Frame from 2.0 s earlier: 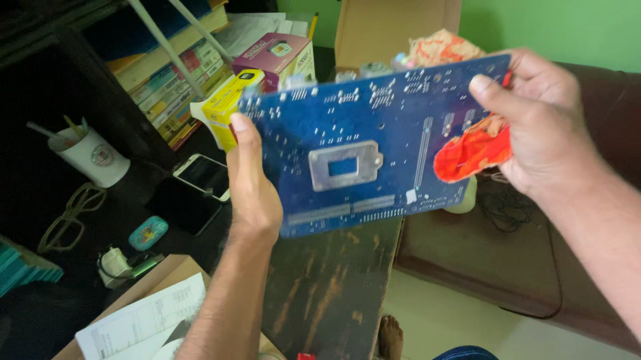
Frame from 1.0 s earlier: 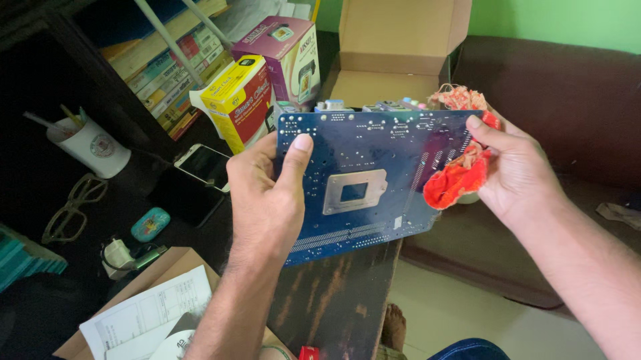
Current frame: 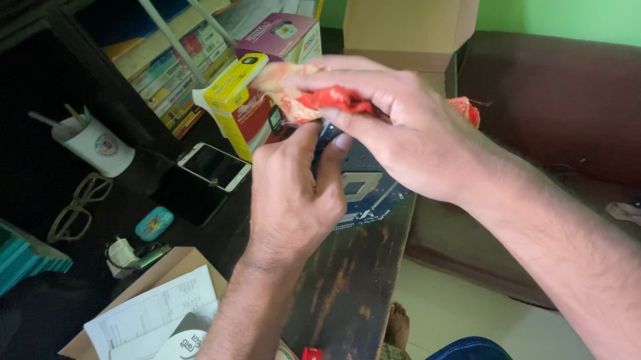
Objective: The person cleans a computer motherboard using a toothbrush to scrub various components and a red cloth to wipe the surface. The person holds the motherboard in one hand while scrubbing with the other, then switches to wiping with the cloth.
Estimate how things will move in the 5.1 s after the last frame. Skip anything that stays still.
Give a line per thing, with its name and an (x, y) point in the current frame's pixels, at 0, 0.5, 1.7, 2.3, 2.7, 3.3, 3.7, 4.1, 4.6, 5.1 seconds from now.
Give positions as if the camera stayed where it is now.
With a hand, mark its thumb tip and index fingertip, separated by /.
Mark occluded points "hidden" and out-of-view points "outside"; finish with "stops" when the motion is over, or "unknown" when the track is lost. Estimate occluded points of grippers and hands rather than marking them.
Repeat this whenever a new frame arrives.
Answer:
blue computer motherboard: (359, 182) (375, 167) (364, 173) (358, 174) (351, 175) (267, 141) (241, 113) (352, 128) (410, 110) (420, 112)
red patterned cloth: (330, 98) (394, 102) (453, 89) (460, 146) (469, 145) (425, 125) (364, 182) stops
left hand: (343, 138)/(332, 143) (354, 147)/(335, 157) (330, 154)/(319, 166) (312, 150)/(303, 163) (304, 142)/(301, 156) (182, 111)/(205, 132) (156, 79)/(176, 105) (286, 98)/(270, 118) (369, 113)/(340, 102) (306, 175)/(327, 110)
right hand: (329, 119)/(297, 87) (369, 81)/(343, 73) (468, 61)/(446, 62) (446, 118)/(437, 125) (477, 134)/(464, 127) (469, 72)/(433, 94) (395, 90)/(345, 142) (408, 128)/(379, 155) (442, 124)/(402, 146) (529, 97)/(489, 94)

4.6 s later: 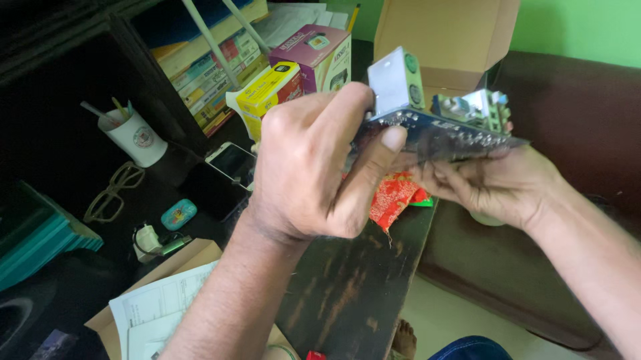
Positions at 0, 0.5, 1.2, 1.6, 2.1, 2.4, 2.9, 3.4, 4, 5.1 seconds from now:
blue computer motherboard: (431, 130) (441, 133) (445, 155) (470, 128) (499, 96) (513, 88) (510, 66) (493, 62) (482, 67) (481, 68)
left hand: (390, 134)/(365, 122) (327, 185)/(351, 127) (329, 167)/(341, 141) (364, 129)/(376, 108) (400, 88)/(415, 74) (414, 62)/(435, 67) (403, 58)/(411, 63) (402, 96)/(405, 94) (408, 88)/(407, 88) (364, 81)/(358, 86)
right hand: (463, 144)/(421, 162) (555, 124)/(513, 118) (578, 164)/(524, 150) (588, 121)/(542, 120) (604, 92)/(565, 92) (613, 81)/(576, 83) (607, 45)/(571, 51) (578, 43)/(554, 48) (559, 49)/(538, 54) (561, 53)/(537, 58)

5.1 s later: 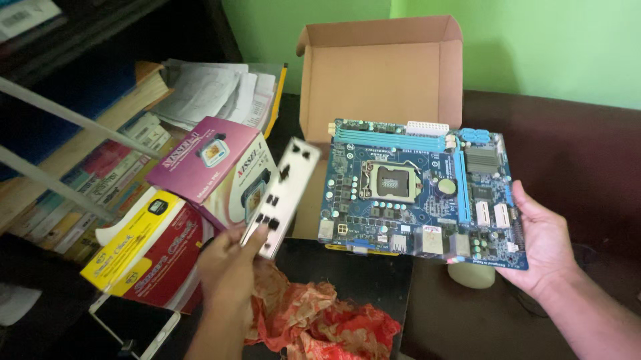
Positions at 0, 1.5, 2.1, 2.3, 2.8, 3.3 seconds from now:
blue computer motherboard: (419, 190) (429, 336) (421, 298) (416, 289) (394, 248) (275, 262)
silver metal I/O shield plate: (281, 197) outside stops
left hand: (264, 230)/(259, 232) (257, 345)/(317, 342) (252, 313)/(313, 298) (252, 314)/(304, 284) (255, 314)/(276, 280) (190, 308)/(207, 282)
right hand: (516, 182)/(487, 185) (580, 327)/(525, 309) (599, 288)/(525, 267) (603, 272)/(520, 252) (571, 237)/(502, 229) outside

